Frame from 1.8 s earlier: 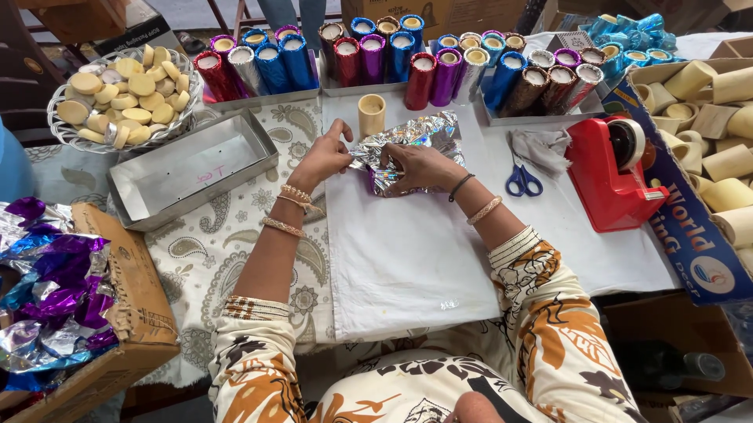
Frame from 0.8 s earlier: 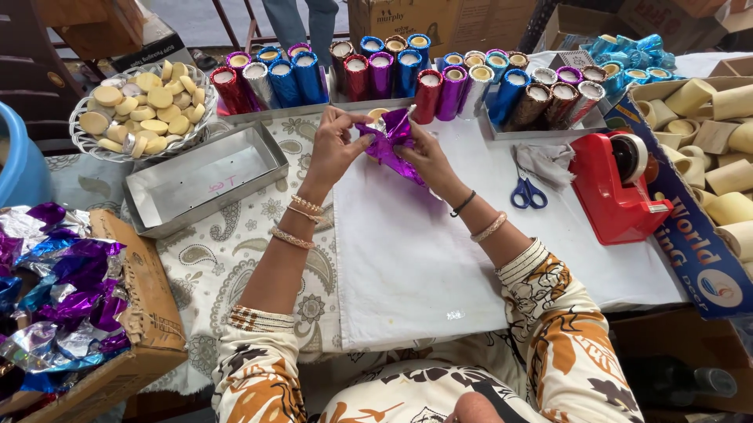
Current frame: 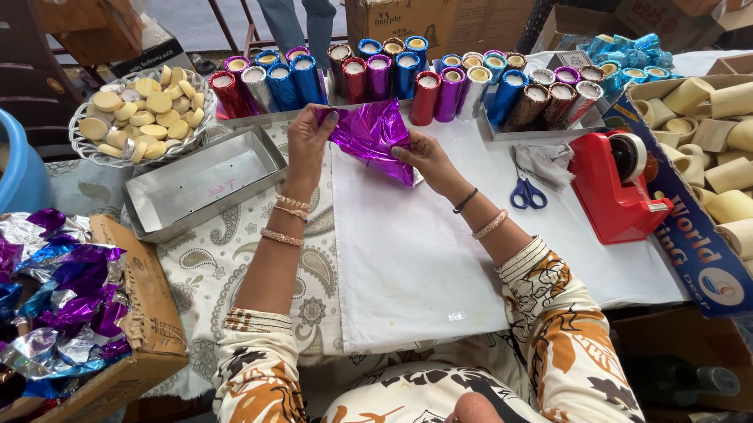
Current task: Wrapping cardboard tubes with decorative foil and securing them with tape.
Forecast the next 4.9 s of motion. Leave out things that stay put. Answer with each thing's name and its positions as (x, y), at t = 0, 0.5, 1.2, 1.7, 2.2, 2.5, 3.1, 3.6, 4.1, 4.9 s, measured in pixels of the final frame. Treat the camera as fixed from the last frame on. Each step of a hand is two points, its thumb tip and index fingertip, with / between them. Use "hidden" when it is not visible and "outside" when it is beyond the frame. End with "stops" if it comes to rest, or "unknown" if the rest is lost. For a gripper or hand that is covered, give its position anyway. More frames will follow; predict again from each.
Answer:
purple and silver foil sheet: (372, 139) (392, 159) (385, 171) (381, 182) (376, 179) (378, 177) (382, 178) (391, 177) stops
left hand: (335, 114)/(334, 113) (340, 144)/(338, 137) (323, 165)/(334, 155) (353, 220)/(349, 186) (328, 196)/(315, 182) (328, 203)/(319, 181) (335, 185)/(346, 176) (381, 205)/(392, 176) (385, 210)/(389, 177) (391, 213)/(391, 176)
right hand: (393, 150)/(385, 137) (389, 180)/(387, 181) (384, 230)/(369, 185) (395, 192)/(385, 155) (380, 187)/(371, 176) (378, 202)/(357, 171) (382, 219)/(360, 172) (419, 182)/(419, 162) (441, 210)/(436, 198) (443, 162)/(450, 144)

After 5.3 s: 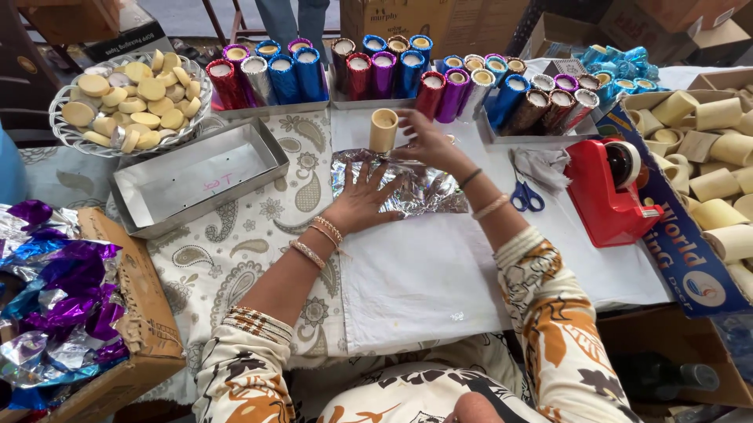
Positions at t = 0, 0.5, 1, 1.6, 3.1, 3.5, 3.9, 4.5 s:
cream cardboard tube: (384, 130) (396, 116) (396, 162) (395, 171) (405, 183) (407, 173) stops
left hand: (401, 217)/(400, 177) (400, 217)/(400, 178) (400, 216)/(388, 170) (366, 200)/(359, 159) (385, 179)/(377, 171) (384, 177)/(378, 169) (377, 173)/(375, 165) (377, 172)/(374, 167)
right hand: (393, 156)/(396, 113) (382, 128)/(397, 98) (387, 173)/(398, 151) (403, 191)/(393, 159) (408, 179)/(406, 171) (440, 166)/(433, 140) (452, 172)/(444, 149) (432, 152)/(428, 145)

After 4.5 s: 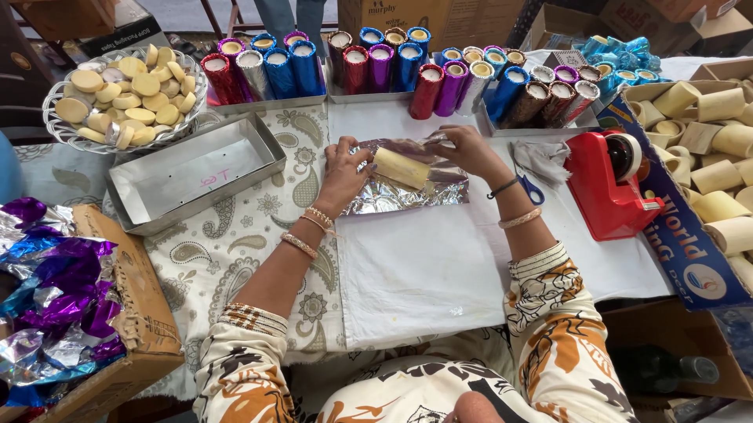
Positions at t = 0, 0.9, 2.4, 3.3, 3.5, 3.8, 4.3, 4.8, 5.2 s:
purple and silver foil sheet: (404, 181) (392, 183) (403, 180) (398, 178) (398, 179) (398, 178) (399, 173) (401, 170) (395, 164)
left hand: (375, 170)/(372, 164) (376, 169)/(385, 146) (372, 173)/(403, 159) (377, 178)/(406, 166) (379, 177)/(404, 166) (381, 182)/(402, 166) (383, 180)/(398, 167) (391, 177)/(399, 172) (385, 165)/(386, 144)
right hand: (430, 149)/(426, 143) (419, 190)/(411, 184) (469, 164)/(466, 159) (423, 187)/(416, 160) (422, 186)/(416, 162) (426, 191)/(417, 169) (402, 224)/(401, 197) (415, 169)/(415, 160) (415, 163)/(418, 159)

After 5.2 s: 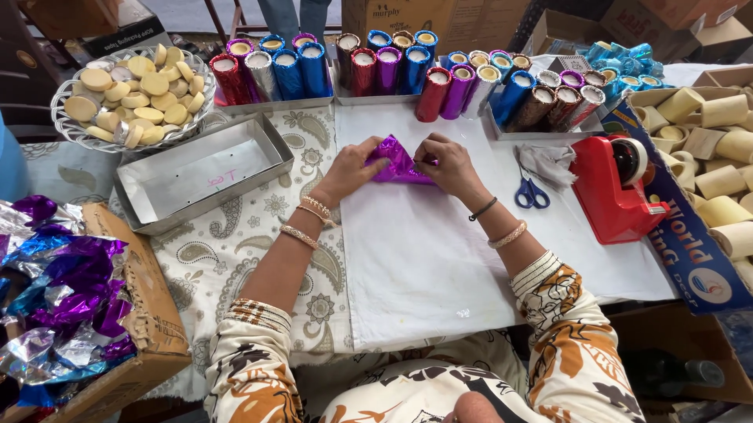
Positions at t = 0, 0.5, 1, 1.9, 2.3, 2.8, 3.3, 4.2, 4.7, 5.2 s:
purple and silver foil sheet: (398, 165) (388, 162) (395, 161) (409, 178) (413, 179) (408, 175) (404, 178) (401, 176) (408, 174) (412, 177)
left hand: (388, 166)/(389, 145) (364, 145)/(359, 130) (388, 166)/(391, 162) (399, 183)/(399, 172) (398, 203)/(395, 194) (390, 173)/(395, 168) (384, 174)/(396, 161) (381, 169)/(396, 159) (386, 173)/(420, 168) (385, 174)/(418, 167)
right hand: (417, 164)/(421, 160) (415, 164)/(420, 160) (415, 162)/(421, 151) (420, 175)/(415, 166) (418, 183)/(415, 167) (418, 170)/(415, 157) (436, 181)/(418, 158) (431, 191)/(426, 183) (435, 187)/(428, 180) (442, 211)/(433, 205)

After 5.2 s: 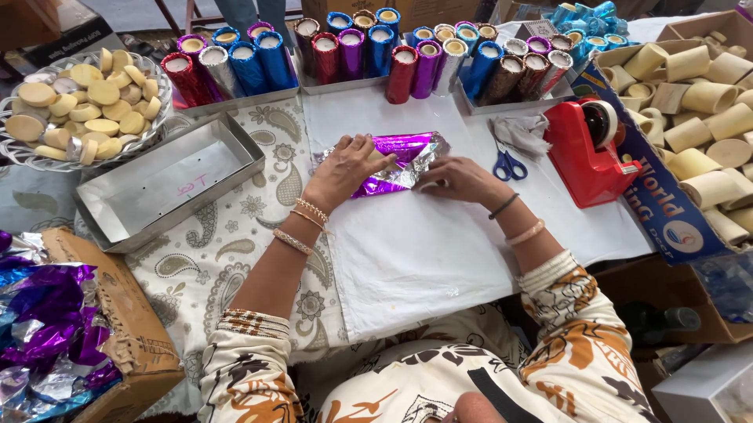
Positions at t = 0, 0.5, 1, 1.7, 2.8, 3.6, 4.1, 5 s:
piece of clear tape: hidden hidden hidden (625, 168) (427, 146) (402, 159) (398, 159) hidden
right hand: (425, 194)/(415, 189) (611, 148)/(606, 149) (617, 155)/(624, 153) (624, 171)/(638, 168) (431, 147)/(431, 147) (401, 159)/(412, 155) (401, 157)/(415, 146) (411, 166)/(406, 146)

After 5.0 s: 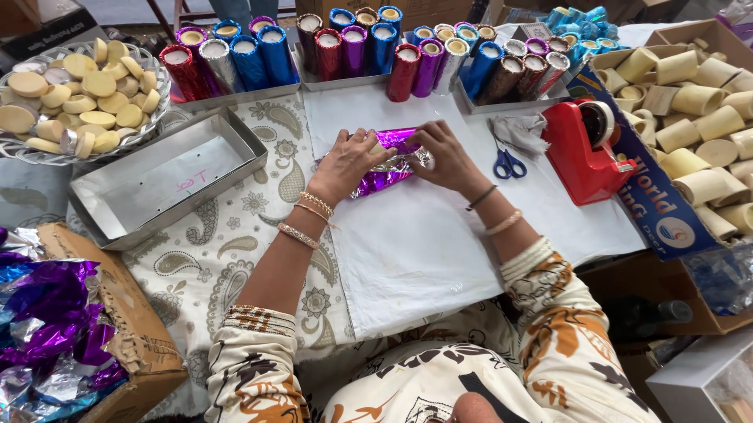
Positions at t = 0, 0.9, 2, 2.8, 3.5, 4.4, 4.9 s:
purple and silver foil sheet: (387, 160) (387, 154) (375, 150) (375, 154) (381, 160) (384, 173) (386, 157)
left hand: (360, 156)/(392, 146) (379, 162)/(375, 146) (404, 165)/(409, 153) (385, 163)/(397, 147) (397, 165)/(395, 142) (377, 169)/(351, 141) (382, 159)/(377, 148)
right hand: (414, 162)/(410, 141) (403, 140)/(405, 133) (407, 148)/(408, 130) (448, 169)/(446, 163) (408, 159)/(405, 141) (408, 183)/(398, 156) (409, 172)/(402, 144)

